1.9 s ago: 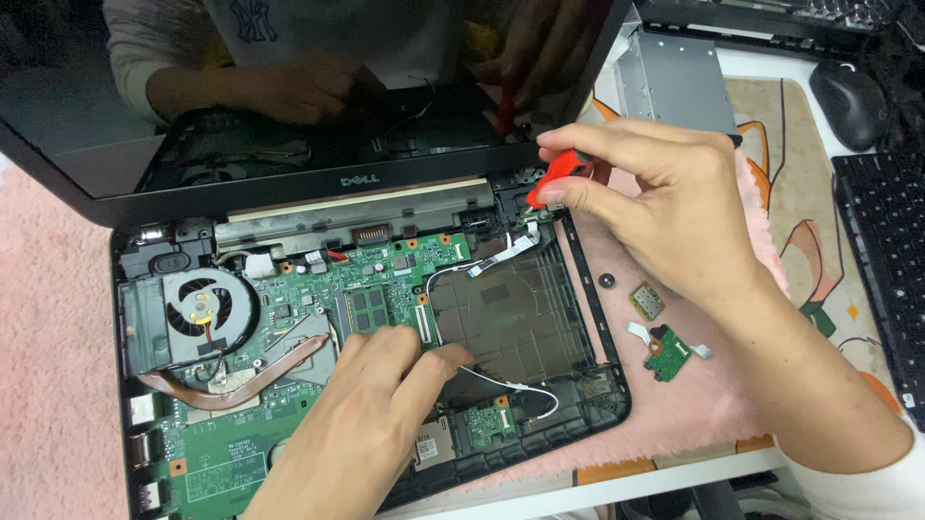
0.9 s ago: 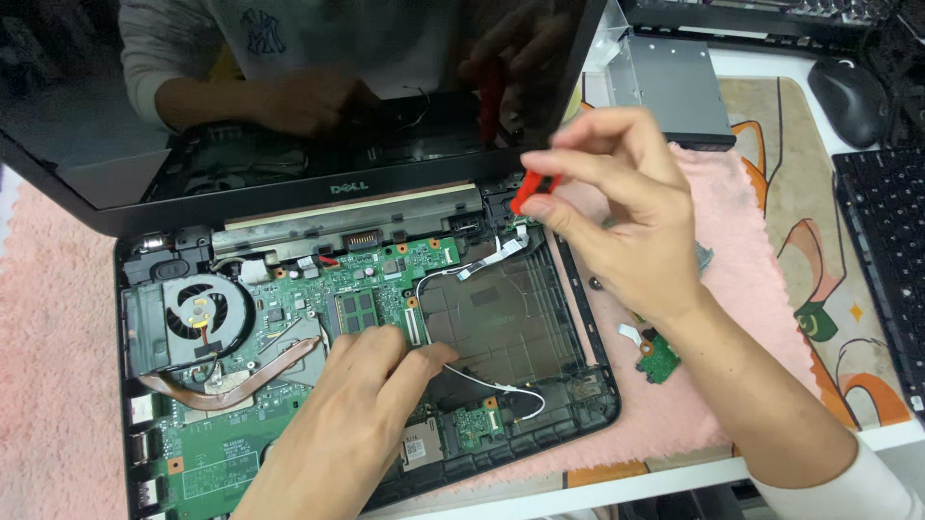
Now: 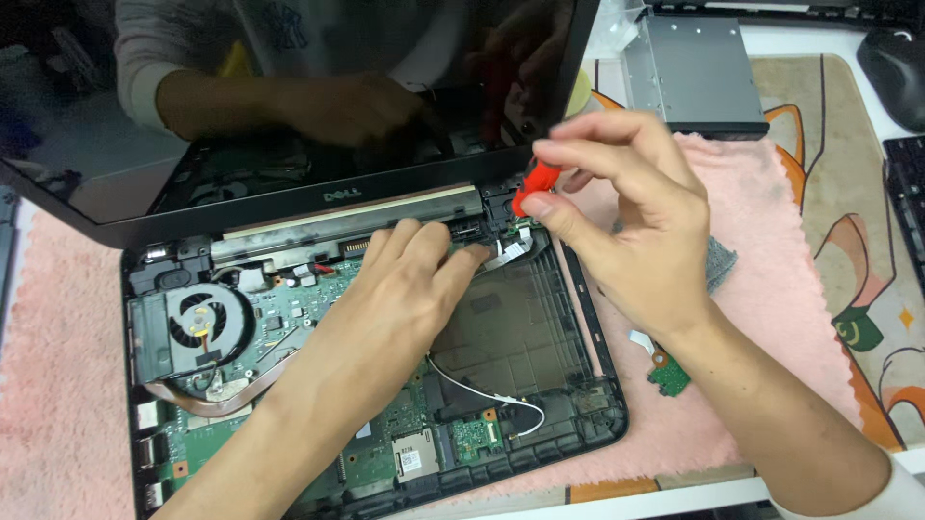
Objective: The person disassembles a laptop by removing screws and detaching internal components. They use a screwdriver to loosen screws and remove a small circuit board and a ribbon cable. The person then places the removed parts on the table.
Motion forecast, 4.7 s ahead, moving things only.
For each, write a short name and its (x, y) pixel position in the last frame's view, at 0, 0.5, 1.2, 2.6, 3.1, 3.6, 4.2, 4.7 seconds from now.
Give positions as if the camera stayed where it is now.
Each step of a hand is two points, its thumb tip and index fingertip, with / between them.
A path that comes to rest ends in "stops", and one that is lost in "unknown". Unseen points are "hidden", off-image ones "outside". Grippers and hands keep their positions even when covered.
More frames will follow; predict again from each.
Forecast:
right hand: (533, 191)/(543, 150) (523, 198)/(544, 160) (543, 179)/(539, 146) (532, 190)/(543, 163) (555, 174)/(544, 149) (531, 196)/(544, 159) (556, 179)/(541, 149) (537, 189)/(548, 164)

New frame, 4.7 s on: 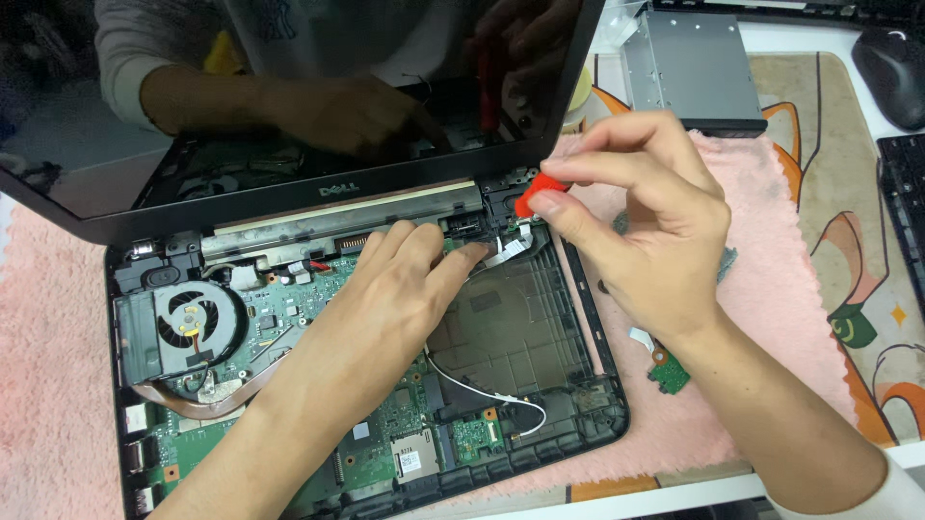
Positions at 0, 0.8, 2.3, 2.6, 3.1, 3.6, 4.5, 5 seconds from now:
red-handled screwdriver: (539, 191) (538, 192) (539, 183) (549, 173) (545, 181) (543, 177) (631, 166) (585, 198)
right hand: (541, 186)/(554, 160) (537, 188)/(547, 161) (543, 190)/(545, 150) (567, 172)/(563, 132) (542, 187)/(546, 149) (556, 175)/(555, 136) (657, 143)/(616, 118) (516, 220)/(512, 216)

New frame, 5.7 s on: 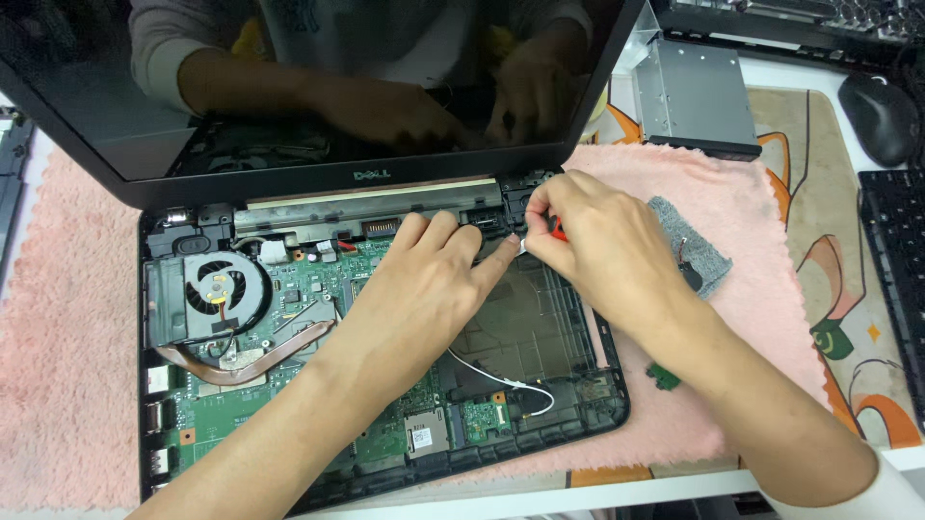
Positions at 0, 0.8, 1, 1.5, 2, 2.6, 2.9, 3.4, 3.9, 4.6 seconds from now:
red-handled screwdriver: (558, 228) (744, 331) (726, 335) (690, 326) (682, 315) (634, 332) (613, 330) (626, 336) (633, 332) (634, 338)
left hand: (453, 276)/(510, 240) (447, 277)/(522, 229) (462, 278)/(527, 233) (479, 287)/(533, 238) (486, 295)/(542, 249) (528, 295)/(563, 250) (488, 299)/(566, 247) (497, 363)/(585, 275) (526, 362)/(598, 287) (530, 372)/(597, 279)
right hand: (535, 221)/(546, 218) (707, 324)/(699, 327) (688, 323)/(685, 323) (653, 313)/(655, 318) (641, 306)/(638, 303) (560, 331)/(530, 280) (538, 336)/(487, 298) (552, 348)/(513, 345) (569, 358)/(511, 360) (568, 359)/(526, 369)

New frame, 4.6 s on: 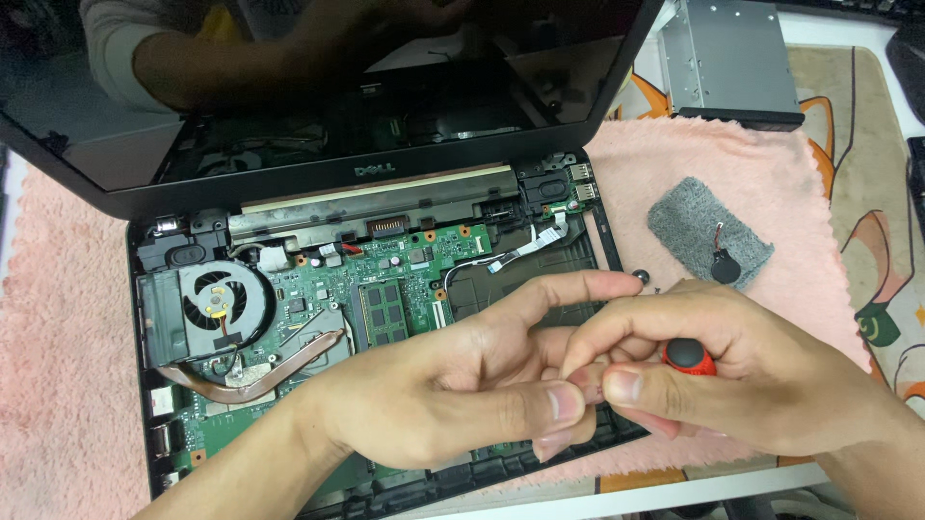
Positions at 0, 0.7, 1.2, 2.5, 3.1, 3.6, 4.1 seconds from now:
red-handled screwdriver: (688, 357) (684, 354) (733, 337) (732, 317) (686, 307) (705, 303) (873, 131)
opened Dell laptop: (386, 256) (386, 256) (386, 256) (374, 243) (367, 245) (378, 249) (374, 253)
left hand: (571, 404)/(640, 287) (576, 399)/(640, 288) (581, 411)/(628, 278) (70, 168)/(21, 85) (92, 179)/(87, 205) (94, 194)/(37, 138) (86, 246)/(86, 219)
right hand: (612, 383)/(560, 388) (608, 381)/(559, 388) (654, 343)/(586, 294) (674, 309)/(661, 291) (644, 295)/(646, 283) (686, 294)/(701, 305) (785, 142)/(771, 123)

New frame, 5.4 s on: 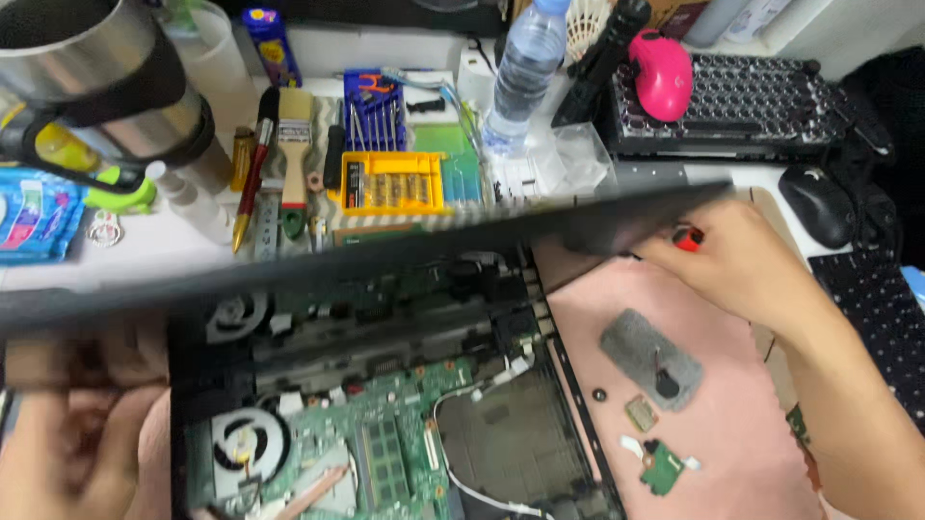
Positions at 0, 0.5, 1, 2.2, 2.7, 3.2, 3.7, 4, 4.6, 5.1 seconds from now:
red-handled screwdriver: (688, 237) (704, 379) (601, 391) (742, 409) (745, 490) outside outside outside outside outside
opened Dell laptop: (369, 383) (384, 390) stops
small USB port circuit board: (540, 324) (540, 324) (540, 324) (634, 403) (628, 468) (641, 496) (622, 463) (614, 469) (629, 473) (662, 481)
white ribbon cable: (504, 376) (504, 376) (504, 376) (675, 353) (674, 413) outside (627, 502) (623, 479) (616, 485) (676, 500)
left hand: (155, 389)/(138, 404) (157, 361)/(139, 313) (165, 369)/(154, 312) (179, 323)/(184, 337) (477, 487)/(483, 441) (620, 518)/(630, 478) (628, 512)/(575, 417) outside/(557, 386) outside/(581, 403) (677, 517)/(606, 393)
right hand: (627, 242)/(618, 234) (646, 378)/(632, 352) (560, 382)/(544, 363) (682, 386)/(680, 385) (682, 459)/(676, 464) outside (643, 506)/(632, 487) (638, 513)/(633, 498) (640, 517)/(636, 506) (698, 496)/(681, 491)

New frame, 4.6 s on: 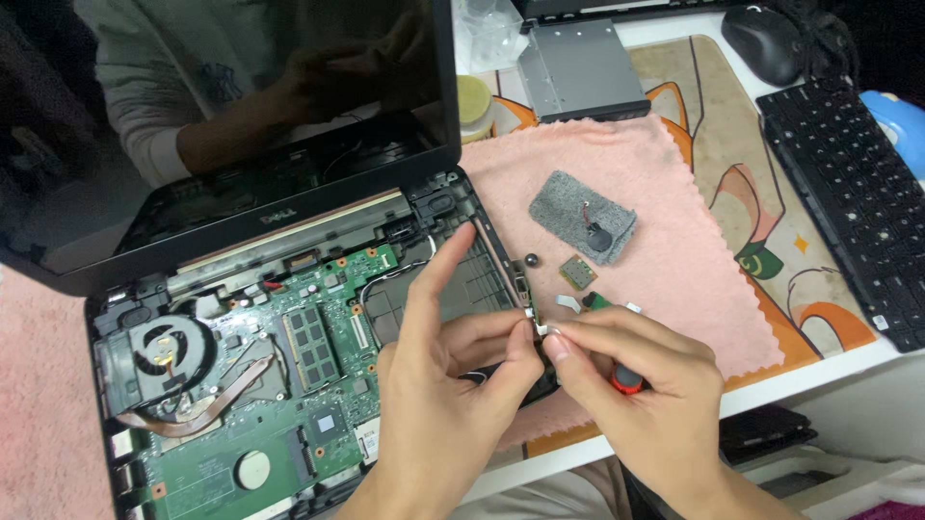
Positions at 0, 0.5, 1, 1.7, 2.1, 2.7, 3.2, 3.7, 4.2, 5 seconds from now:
red-handled screwdriver: (627, 380) (690, 341) (736, 300) (687, 312) (772, 299) (838, 306) (776, 315) (722, 300) (707, 293) (535, 357)
opened Dell laptop: (301, 289) (301, 289) (301, 289) (301, 289) (301, 289) (301, 289) (301, 289) (301, 289) (301, 289) (324, 276)
small USB port circuit board: (522, 287) (555, 299) (530, 266) (577, 279) (577, 279) (593, 293) (582, 287) (572, 281) (562, 275) (562, 275)
white ribbon cable: (543, 331) (614, 336) (671, 311) (643, 324) (682, 279) (696, 279) (656, 306) (646, 293) (609, 299) (609, 299)
small green circuit board with short white cables: (597, 303) (597, 303) (597, 303) (597, 303) (659, 296) hidden hidden hidden (549, 332) hidden
thin white antenna wire: (366, 290) (366, 290) (366, 290) (366, 290) (366, 290) (366, 290) (366, 290) (366, 290) (366, 290) (430, 379)
left hand: (534, 336)/(469, 231) (581, 327)/(505, 227) (555, 290)/(561, 268) (588, 301)/(611, 275) (571, 291)/(598, 271) (601, 307)/(644, 260) (644, 322)/(670, 311) (636, 297)/(638, 266) (477, 389)/(484, 359) (19, 315)/outside
right hand: (554, 343)/(549, 333) (616, 318)/(601, 318) (661, 296)/(657, 276) (627, 314)/(629, 309) (695, 280)/(698, 273) (730, 281)/(745, 268) (675, 303)/(687, 292) (658, 286)/(654, 258) (641, 286)/(648, 273) (496, 381)/(489, 360)

